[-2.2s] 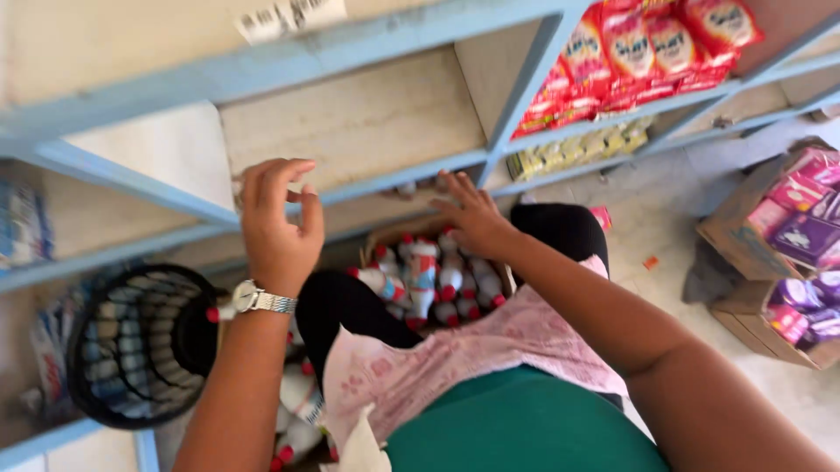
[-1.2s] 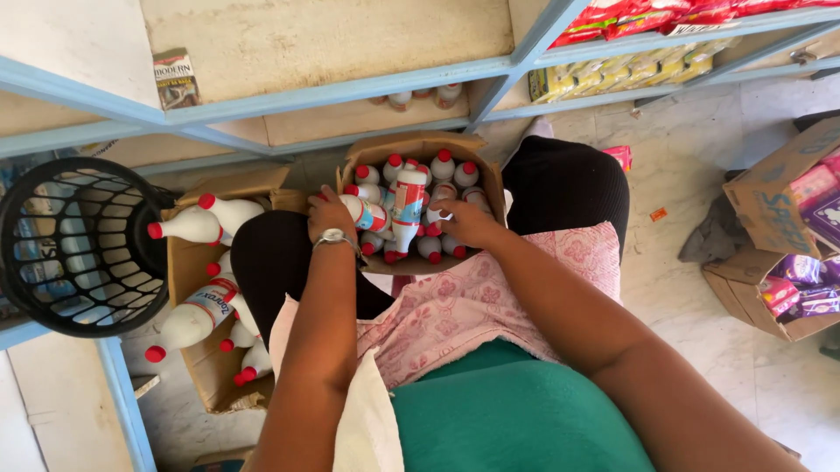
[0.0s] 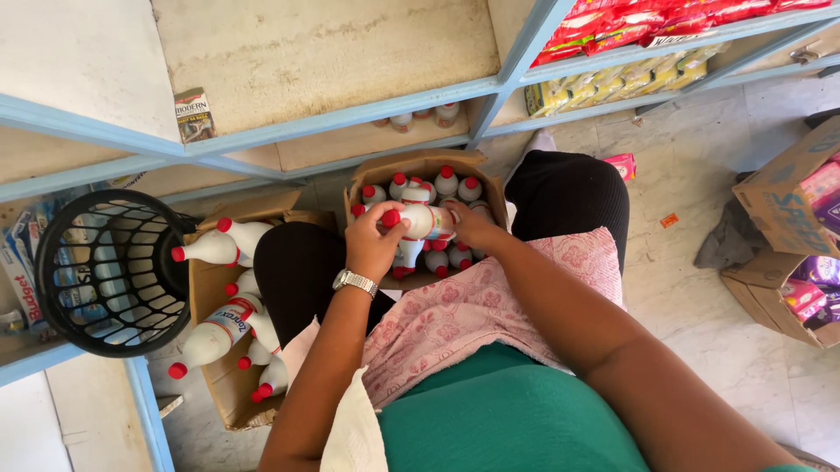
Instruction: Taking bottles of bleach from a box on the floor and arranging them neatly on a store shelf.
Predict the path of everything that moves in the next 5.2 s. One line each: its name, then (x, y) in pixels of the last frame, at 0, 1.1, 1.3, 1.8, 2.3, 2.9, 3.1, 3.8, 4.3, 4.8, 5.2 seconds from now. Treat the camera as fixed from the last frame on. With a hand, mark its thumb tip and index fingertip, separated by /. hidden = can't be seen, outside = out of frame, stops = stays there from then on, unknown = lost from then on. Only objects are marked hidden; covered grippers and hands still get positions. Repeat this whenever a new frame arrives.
small white Zonrox bleach bottle with red cap: (420, 220) (414, 217) (414, 211) (385, 195) (294, 197) hidden hidden hidden hidden hidden hidden
left hand: (408, 223)/(401, 209) (418, 216)/(385, 190) (424, 232)/(390, 188) (410, 232)/(393, 199) (355, 225)/(319, 181) (49, 102)/outside outside outside outside outside outside
right hand: (444, 227)/(442, 209) (439, 254)/(429, 220) (439, 250)/(426, 216) (417, 245)/(410, 198) (363, 239)/(356, 184) (72, 133)/outside outside outside outside outside outside

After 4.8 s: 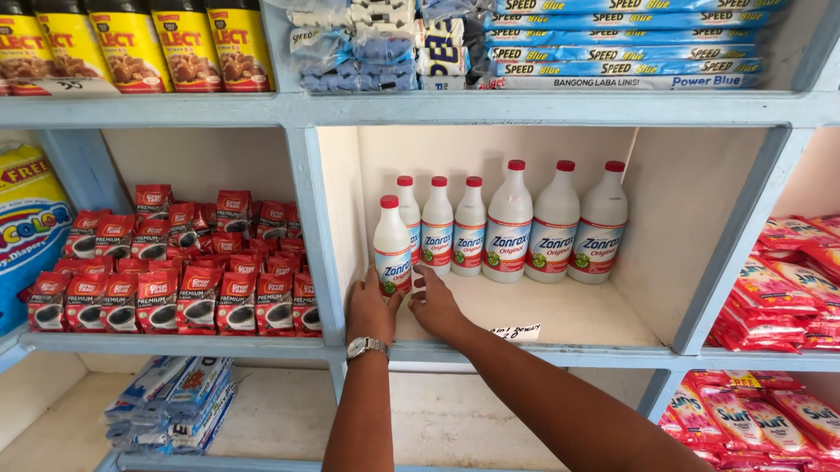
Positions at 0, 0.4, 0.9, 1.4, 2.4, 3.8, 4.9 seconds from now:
small white Zonrox bleach bottle with red cap: (392, 248) (389, 244) (384, 243) (385, 236) (384, 232) (394, 227) hidden
left hand: (401, 295)/(375, 264) (397, 298)/(372, 264) (390, 297)/(365, 263) (394, 297)/(369, 260) (394, 297)/(372, 258) (386, 279)/(385, 258) outside
right hand: (412, 302)/(416, 264) (410, 302)/(409, 267) (400, 301)/(405, 259) (399, 295)/(405, 258) (402, 295)/(398, 258) (403, 296)/(398, 267) outside

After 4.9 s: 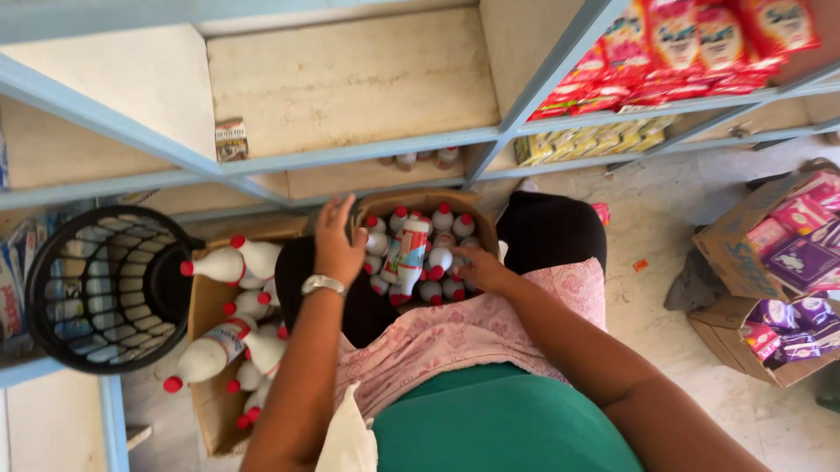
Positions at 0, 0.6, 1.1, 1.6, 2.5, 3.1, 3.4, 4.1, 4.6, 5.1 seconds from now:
small white Zonrox bleach bottle with red cap: (411, 253) (411, 253) (406, 227) (418, 220) (434, 243) (458, 234) (464, 217) (484, 220) (457, 210) (434, 189)
left hand: (359, 229)/(350, 193) (397, 246)/(384, 239) (410, 254)/(387, 228) (419, 257)/(405, 221) (416, 274)/(420, 237) (425, 267)/(419, 244) (435, 244)/(429, 217) (469, 239)/(460, 201) (466, 250)/(429, 178) (448, 254)/(401, 166)
right hand: (455, 271)/(449, 248) (432, 246)/(423, 232) (430, 234)/(425, 204) (428, 228)/(433, 200) (434, 242)/(445, 226) (479, 209)/(483, 204) (506, 197)/(495, 192) (510, 227)/(490, 210) (486, 224)/(467, 200) (457, 226)/(442, 185)

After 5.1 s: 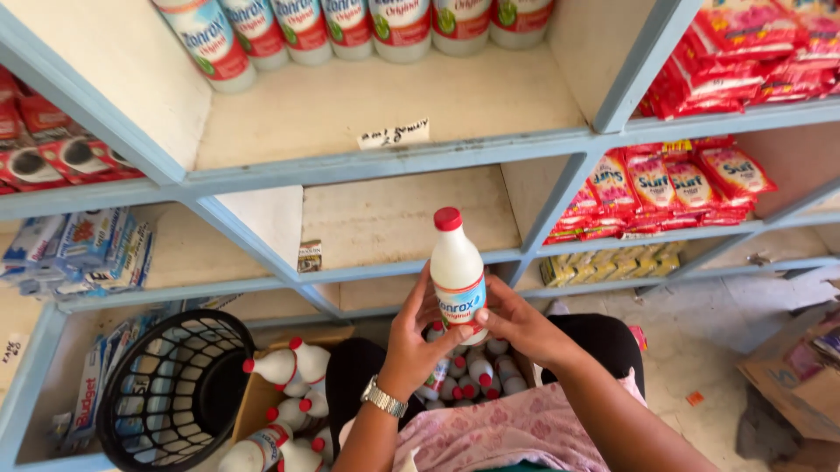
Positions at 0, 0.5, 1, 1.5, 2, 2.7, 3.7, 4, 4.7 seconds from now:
small white Zonrox bleach bottle with red cap: (458, 278) (374, 231) (254, 103) (233, 62) (226, 51) (202, 31) (187, 28) (186, 27) (180, 24)
left hand: (471, 331)/(431, 260) (387, 287)/(334, 217) (297, 179)/(228, 124) (268, 127)/(208, 82) (262, 122)/(207, 77) (246, 101)/(180, 53) (229, 101)/(158, 57) (230, 101)/(174, 60) (225, 111)/(176, 64)
right hand: (478, 309)/(465, 278) (399, 271)/(397, 223) (301, 156)/(305, 115) (271, 109)/(275, 72) (267, 103)/(272, 68) (264, 113)/(254, 60) (269, 120)/(243, 66) (273, 128)/(243, 71) (272, 129)/(236, 73)

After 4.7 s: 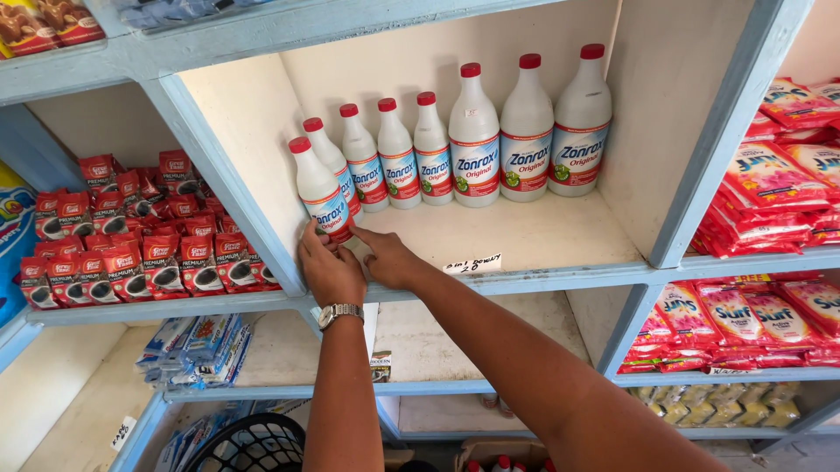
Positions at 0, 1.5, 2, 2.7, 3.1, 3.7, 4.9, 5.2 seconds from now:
small white Zonrox bleach bottle with red cap: hidden outside outside outside outside outside (539, 454) (536, 432)
left hand: (339, 248)/(314, 218) outside outside outside outside outside/(533, 466) outside/(520, 448) outside/(521, 433)
right hand: (369, 261)/(350, 221) outside outside outside outside outside outside/(538, 432) (550, 459)/(544, 415)

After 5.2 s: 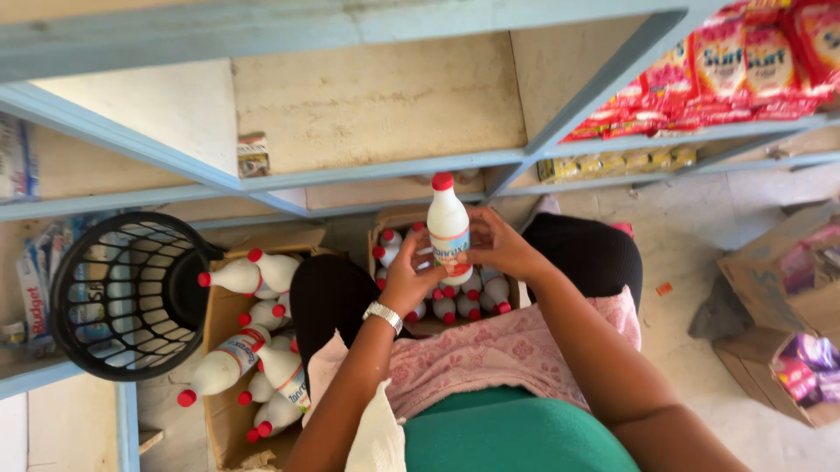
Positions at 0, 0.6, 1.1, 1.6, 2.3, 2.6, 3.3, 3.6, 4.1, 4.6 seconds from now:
small white Zonrox bleach bottle with red cap: (449, 232) (402, 195) (220, 47) outside outside outside outside outside outside outside
left hand: (452, 272)/(433, 234) (410, 247)/(379, 193) (267, 163)/(176, 64) outside outside outside outside outside outside outside
right hand: (460, 261)/(459, 216) (420, 236)/(418, 173) (272, 149)/outside outside outside outside outside outside (135, 11)/outside (144, 34)/outside

